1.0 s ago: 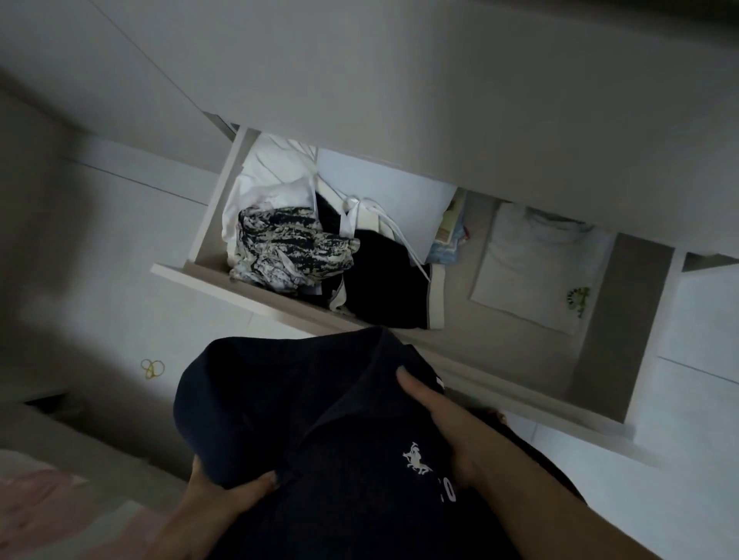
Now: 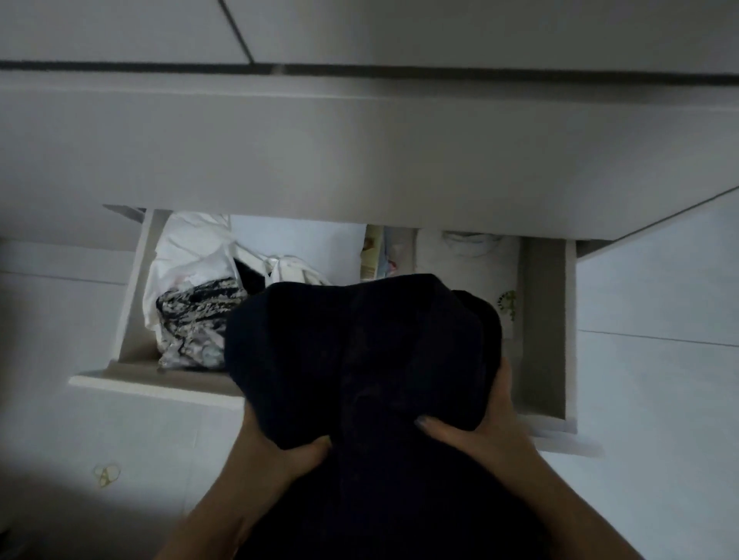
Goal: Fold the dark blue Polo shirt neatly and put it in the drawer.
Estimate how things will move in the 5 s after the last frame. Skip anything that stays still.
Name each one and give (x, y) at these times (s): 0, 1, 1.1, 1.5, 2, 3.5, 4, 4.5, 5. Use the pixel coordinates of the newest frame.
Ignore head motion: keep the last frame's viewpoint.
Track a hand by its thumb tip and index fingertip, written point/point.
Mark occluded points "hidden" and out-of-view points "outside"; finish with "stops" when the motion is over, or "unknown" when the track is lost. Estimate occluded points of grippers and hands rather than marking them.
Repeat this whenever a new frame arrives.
dark blue polo shirt: (367, 404) (464, 281) (468, 280) (465, 278) stops
left hand: (340, 438)/(300, 380) (449, 277)/(449, 275) (432, 246)/(441, 254) (413, 231)/(443, 244) (419, 294)/(409, 309) (430, 243)/(419, 241) (415, 265)/(414, 269) (406, 296)/(403, 294) (441, 267)/(406, 245)
right hand: (416, 421)/(491, 328) (492, 281)/(530, 258) (492, 280)/(512, 262) (497, 258)/(512, 254) (518, 311)/(524, 324) (490, 262)/(506, 238) (473, 278)/(488, 255) (523, 304)/(531, 306) (498, 281)/(518, 278)

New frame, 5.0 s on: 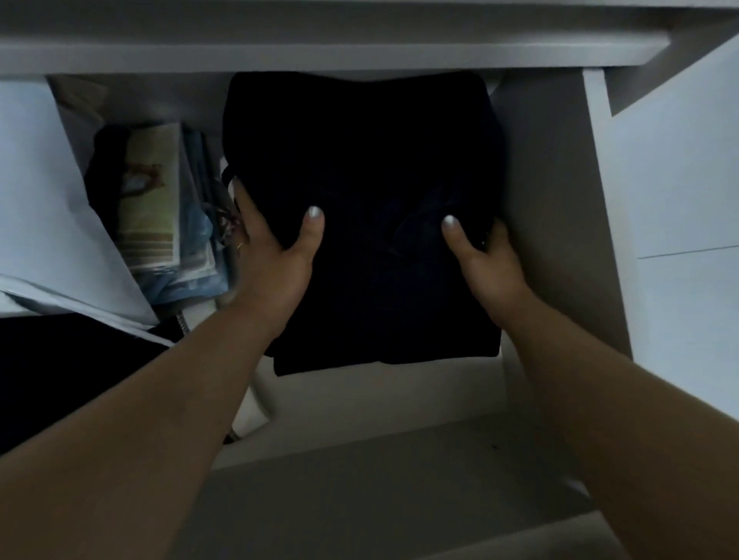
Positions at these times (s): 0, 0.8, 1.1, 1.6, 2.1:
dark blue polo shirt: (372, 222) (360, 193) (357, 199) stops
light wooden drawer: (214, 352) (214, 352) (214, 352) (150, 351) (100, 188)
left hand: (321, 203)/(236, 168) (373, 249)/(300, 174) (300, 312)/(265, 245) outside outside
right hand: (442, 215)/(471, 204) (375, 224)/(417, 161) (410, 286)/(441, 207) (459, 488)/(467, 467) (456, 216)/(466, 230)

